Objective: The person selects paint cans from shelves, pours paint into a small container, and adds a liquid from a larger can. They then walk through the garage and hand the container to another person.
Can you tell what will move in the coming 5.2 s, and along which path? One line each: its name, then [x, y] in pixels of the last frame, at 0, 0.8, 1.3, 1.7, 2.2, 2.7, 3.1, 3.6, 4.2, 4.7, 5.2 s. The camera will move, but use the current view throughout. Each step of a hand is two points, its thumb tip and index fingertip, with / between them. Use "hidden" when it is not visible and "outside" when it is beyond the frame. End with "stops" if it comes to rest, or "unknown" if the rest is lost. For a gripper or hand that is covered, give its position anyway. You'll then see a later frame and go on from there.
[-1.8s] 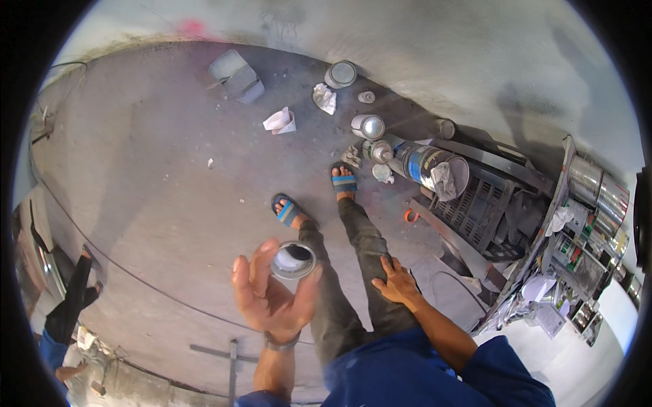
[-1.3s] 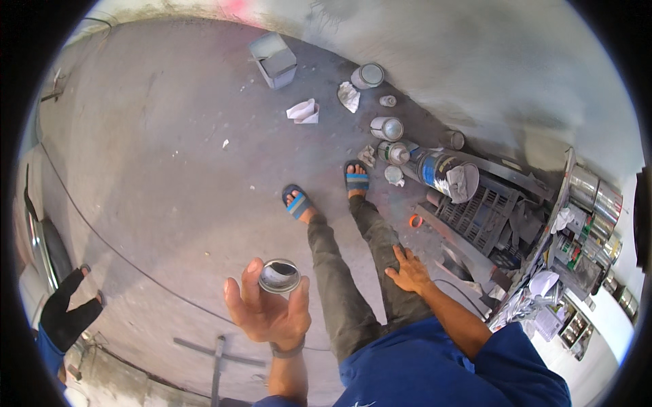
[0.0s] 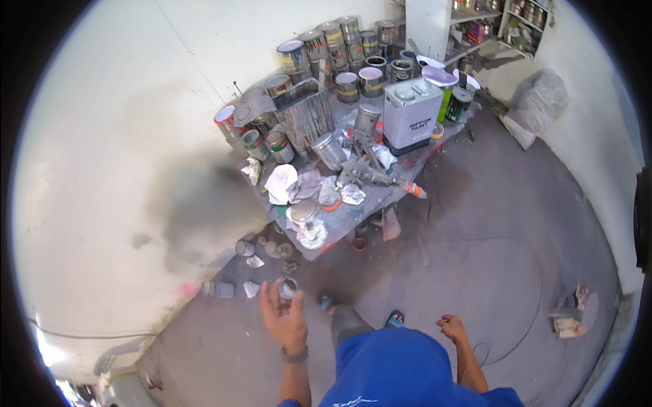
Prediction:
small metal cup: [287, 290] [412, 158] [481, 139] [515, 173] [533, 221] [544, 267] [561, 292] [563, 252] [557, 224] [561, 245] [565, 237]
green and black paint can with silver lid: [458, 104] [458, 104] [458, 104] [458, 104] [458, 104] [458, 104] [458, 104] [458, 104] [458, 104] [458, 104] [442, 105]
left hand: [298, 297]/[265, 284] [423, 165]/[392, 146] [489, 139]/[463, 130] [520, 169]/[507, 173] [545, 227]/[539, 246] [544, 260]/[541, 283] [559, 282]/[562, 313] [560, 242]/[566, 270] [555, 215]/[561, 241] [560, 237]/[564, 259] [561, 228]/[568, 253]
right hand: [435, 323]/[441, 317] [493, 310]/[495, 313] [523, 246]/[522, 245] [510, 192]/[508, 190] [488, 214]/[483, 212] [518, 224]/[516, 224] [481, 184]/[478, 184] [470, 179]/[464, 177] [469, 172]/[466, 172] [464, 126]/[462, 107] [441, 119]/[444, 98]

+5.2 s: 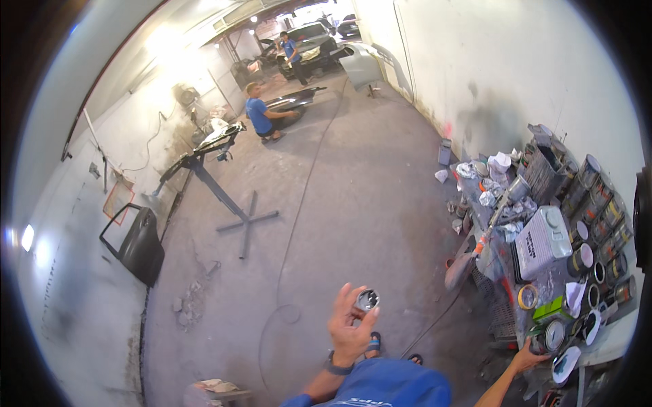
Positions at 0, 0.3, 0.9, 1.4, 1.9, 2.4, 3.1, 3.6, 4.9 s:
small metal cup: [366, 301] [351, 300] [362, 293] [357, 291] [366, 290] [363, 294] hidden hidden [426, 287]
green and black paint can with silver lid: [548, 337] [549, 335] [529, 346] [533, 352] [529, 354] [535, 353] [541, 342] [546, 337] [549, 342]
left hand: [376, 309]/[351, 283] [362, 308]/[332, 285] [371, 302]/[342, 275] [367, 300]/[339, 273] [374, 298]/[347, 269] [371, 303]/[347, 277] [396, 267]/[397, 243] [427, 260]/[432, 229] [433, 298]/[417, 263]
right hand: [534, 336]/[552, 352] [534, 332]/[550, 352] [515, 346]/[537, 355] [518, 353]/[539, 363] [514, 356]/[537, 366] [520, 352]/[541, 364] [518, 336]/[541, 353] [523, 335]/[545, 350] [535, 347]/[556, 347]

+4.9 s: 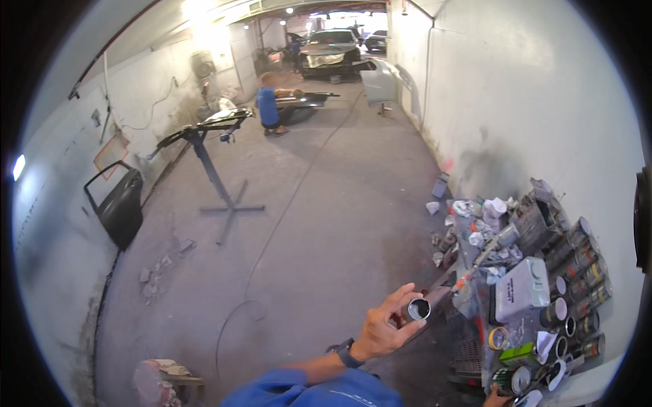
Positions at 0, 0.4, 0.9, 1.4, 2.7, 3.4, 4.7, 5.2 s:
small metal cup: [417, 310] [387, 310] [346, 265] [360, 208] [457, 141] [462, 149] [468, 154] [467, 150]
small paint tin with green, red and white label: hidden hidden hidden [520, 217] [520, 217] [517, 213] [511, 201] [517, 210]
left hand: [421, 322]/[412, 287] [389, 324]/[383, 294] [347, 276]/[340, 245] [360, 216]/[357, 193] [456, 143]/[459, 133] [461, 152]/[462, 141] [466, 156]/[470, 145] [465, 153]/[468, 141]
right hand: [496, 385]/[517, 387] [494, 385]/[508, 395] [395, 385]/[391, 387] [421, 299]/[420, 306] [509, 210]/[524, 206] [514, 214]/[528, 209] [505, 204]/[520, 203] [511, 212]/[524, 213]

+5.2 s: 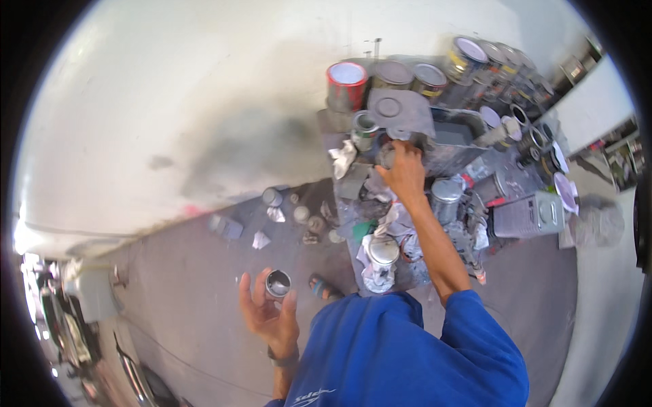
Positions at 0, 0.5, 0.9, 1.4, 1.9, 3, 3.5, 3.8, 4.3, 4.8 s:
small metal cup: [277, 285] [249, 310] [253, 296] [261, 301] [278, 317] hidden [548, 343] [578, 338] [564, 348] [534, 373]
left hand: [291, 294]/[242, 276] [260, 312]/[221, 305] [264, 302]/[222, 288] [272, 305]/[231, 294] [291, 321]/[244, 313] [370, 397]/[338, 387] [547, 348]/[553, 333] [574, 346]/[584, 328] [562, 354]/[568, 339] [534, 375]/[534, 369]
right hand: [380, 167]/[395, 144] [408, 191]/[431, 175] [383, 185]/[394, 159] [374, 194]/[387, 176] [359, 162]/[372, 136] [425, 316]/[427, 307] [492, 346]/[489, 348] [497, 355]/[495, 355] [494, 357]/[492, 356] [497, 328]/[496, 327]

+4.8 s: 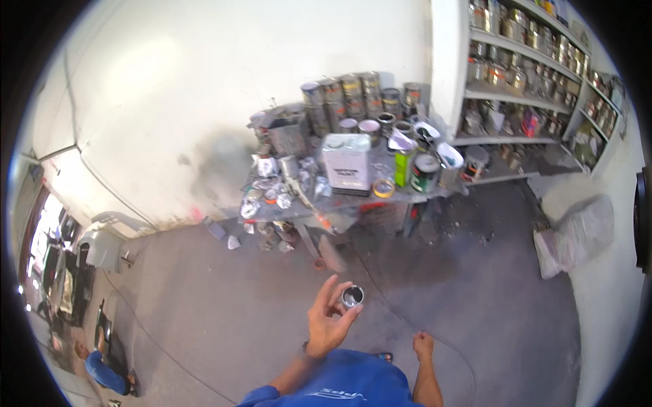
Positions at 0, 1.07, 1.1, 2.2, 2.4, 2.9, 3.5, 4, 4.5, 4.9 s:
small metal cup: [351, 297] [175, 324] [174, 320] [151, 240] [148, 240] [147, 241] [140, 244] [143, 239] [209, 259] [308, 261]
left hand: [358, 308]/[334, 276] [180, 321]/[165, 320] [179, 316]/[164, 316] [154, 238]/[142, 239] [152, 237]/[140, 239] [150, 239]/[138, 240] [143, 244]/[131, 243] [146, 240]/[136, 233] [212, 266]/[202, 246] [311, 272]/[306, 240]
right hand: [414, 336]/[415, 337] [281, 218]/[286, 212] [276, 206]/[281, 196] [277, 152]/[282, 137] [278, 151]/[283, 138] [262, 172]/[263, 163] [256, 227]/[257, 222] [268, 297]/[274, 299] [298, 335]/[308, 334] [372, 329]/[379, 325]

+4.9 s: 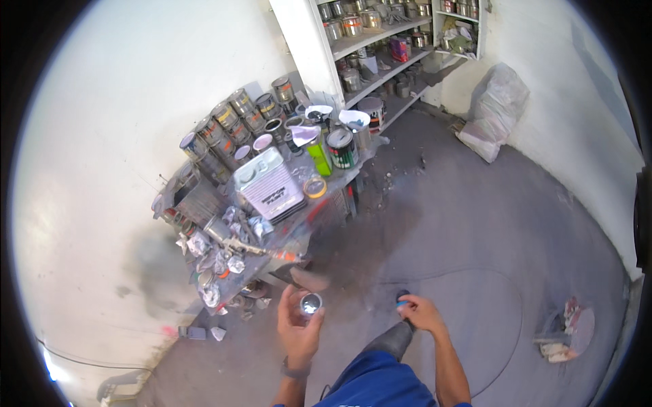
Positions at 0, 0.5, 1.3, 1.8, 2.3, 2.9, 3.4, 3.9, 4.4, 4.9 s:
small metal cup: [310, 304] [408, 172] [440, 150] [418, 192] [348, 211] [349, 205] [318, 164] [305, 129] [306, 128] [310, 124]
slim green can with open spout: hidden hidden hidden [293, 136] [293, 136] [289, 138] [285, 110] [280, 93] [274, 95] [277, 98]
left hand: [321, 311]/[291, 287] [417, 179]/[392, 159] [449, 148]/[421, 149] [426, 188]/[399, 200] [357, 204]/[323, 225] [351, 197]/[336, 222] [326, 159]/[296, 177] [317, 130]/[281, 135] [319, 128]/[282, 140] [323, 123]/[286, 137]
right hand: [404, 312]/[406, 303] [503, 330]/[501, 332] [482, 161]/[481, 162] [416, 175]/[412, 177] [311, 125]/[306, 122] [297, 147]/[285, 140] [294, 123]/[279, 112] [297, 109]/[273, 97] [293, 112]/[272, 104] [298, 115]/[277, 108]

